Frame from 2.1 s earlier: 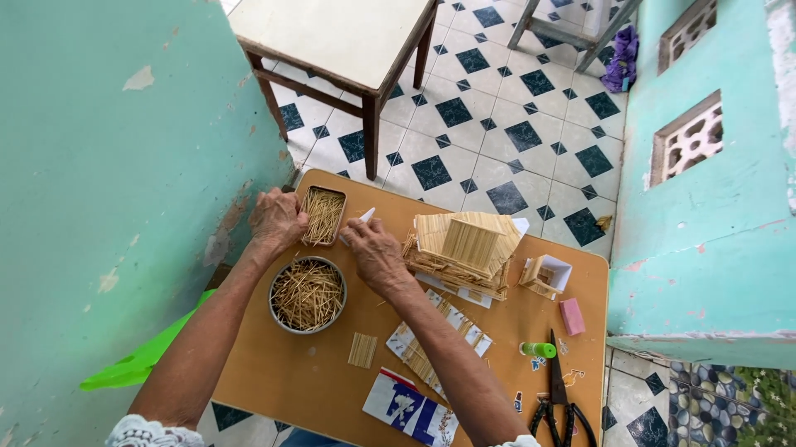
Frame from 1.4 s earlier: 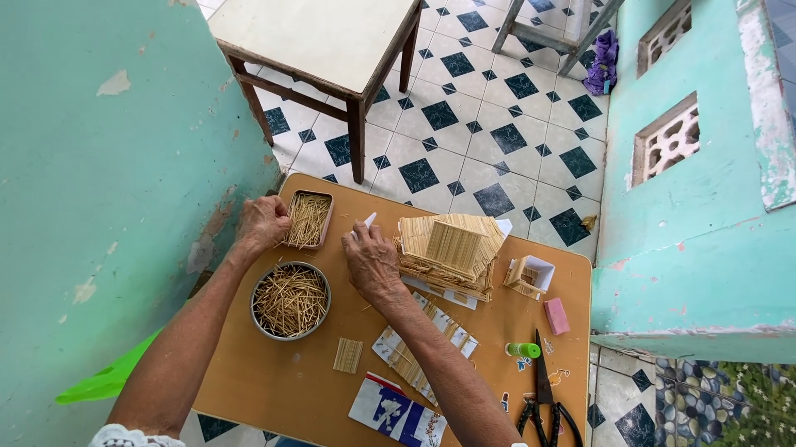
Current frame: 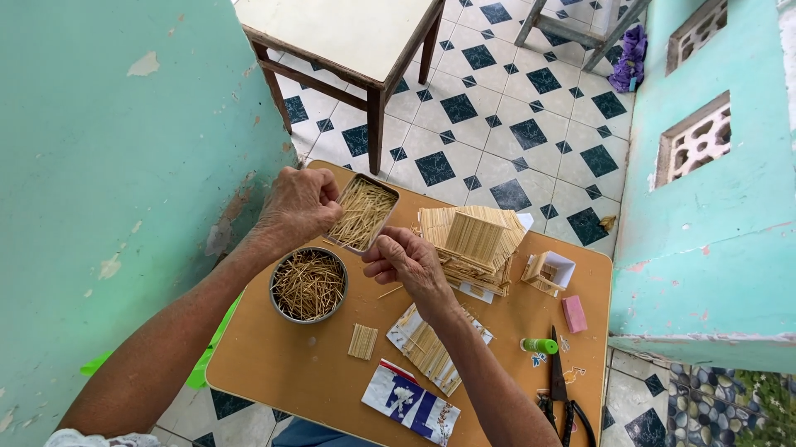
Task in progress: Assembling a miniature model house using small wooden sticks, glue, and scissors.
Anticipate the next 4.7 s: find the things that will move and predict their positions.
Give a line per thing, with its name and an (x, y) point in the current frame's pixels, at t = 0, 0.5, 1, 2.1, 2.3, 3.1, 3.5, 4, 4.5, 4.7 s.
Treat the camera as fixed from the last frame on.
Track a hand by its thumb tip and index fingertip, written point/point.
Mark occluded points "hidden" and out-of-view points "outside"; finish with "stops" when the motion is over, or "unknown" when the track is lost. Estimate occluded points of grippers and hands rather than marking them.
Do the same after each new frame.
rectangular metal tin of wooden sticks: (362, 214) (370, 261) (423, 331) (441, 366) (446, 366) (448, 385) (444, 393) (448, 389) (443, 390) (441, 383)
left hand: (332, 203)/(339, 204) (337, 250)/(340, 251) (371, 358)/(400, 318) (416, 370)/(411, 343) (421, 372)/(423, 348) (427, 390)/(440, 356) (431, 399)/(441, 363) (434, 398)/(440, 364) (428, 390)/(435, 361) (425, 388)/(430, 357)
right hand: (381, 234)/(374, 231) (385, 287)/(377, 282) (442, 363)/(425, 343) (468, 437)/(481, 417) (431, 446)/(439, 440) (460, 377)/(458, 378) (448, 373)/(450, 352) (487, 392)/(492, 370) (472, 382)/(469, 361) (457, 415)/(467, 387)

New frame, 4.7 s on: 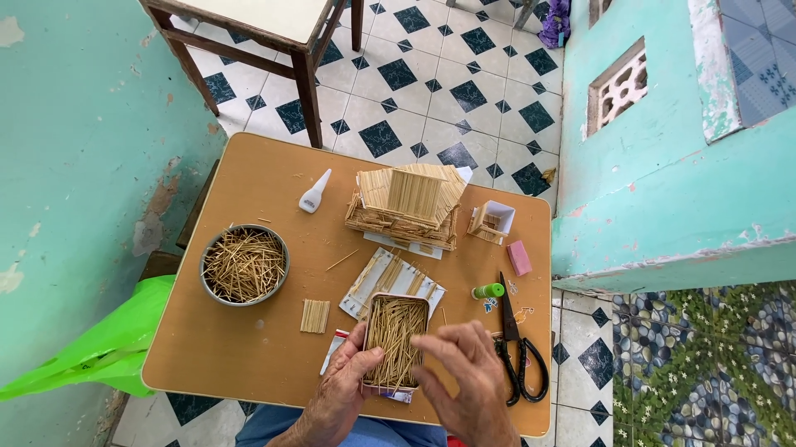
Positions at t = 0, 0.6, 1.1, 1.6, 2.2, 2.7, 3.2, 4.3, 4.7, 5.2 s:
left hand: (379, 348)/(383, 319) (383, 349)/(390, 320) (391, 353)/(393, 323) (395, 358)/(394, 326) (388, 353)/(391, 326) (379, 346)/(381, 325) (376, 346)/(372, 322) (383, 350)/(383, 320) (392, 359)/(382, 320) (386, 353)/(381, 318)
right hand: (411, 367)/(416, 338) (380, 385)/(424, 332) (403, 379)/(417, 367) (422, 358)/(423, 350) (408, 353)/(402, 338) (418, 356)/(420, 346) (406, 372)/(405, 340) (414, 390)/(403, 352) (418, 363)/(402, 348) (401, 355)/(400, 344)

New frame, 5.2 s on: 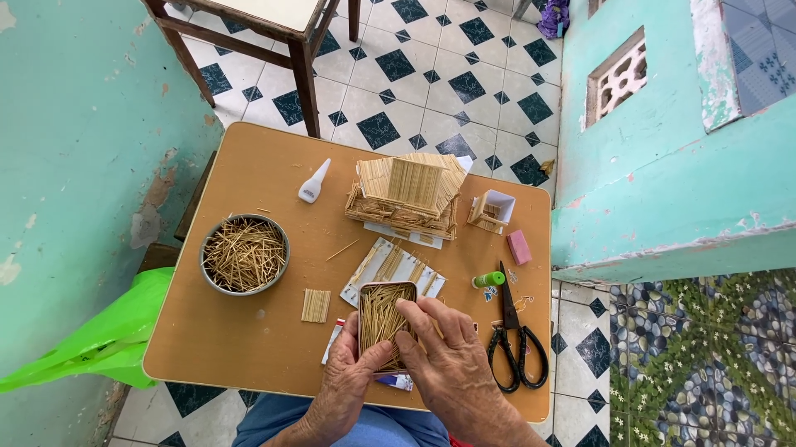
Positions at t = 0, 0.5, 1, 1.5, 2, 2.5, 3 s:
rectangular metal tin of wooden sticks: (387, 327) (382, 326) (379, 330) (381, 333) (384, 339) (387, 344) (387, 346)
left hand: (388, 340)/(382, 306) (377, 334)/(372, 300) (371, 335)/(376, 306) (372, 339)/(376, 306) (374, 342)/(382, 309) (370, 346)/(378, 317) (372, 351)/(378, 322)
right hand: (403, 341)/(401, 330) (389, 337)/(381, 329) (382, 342)/(382, 339) (380, 347)/(394, 347) (385, 343)/(384, 342) (398, 349)/(388, 345) (401, 324)/(389, 333)

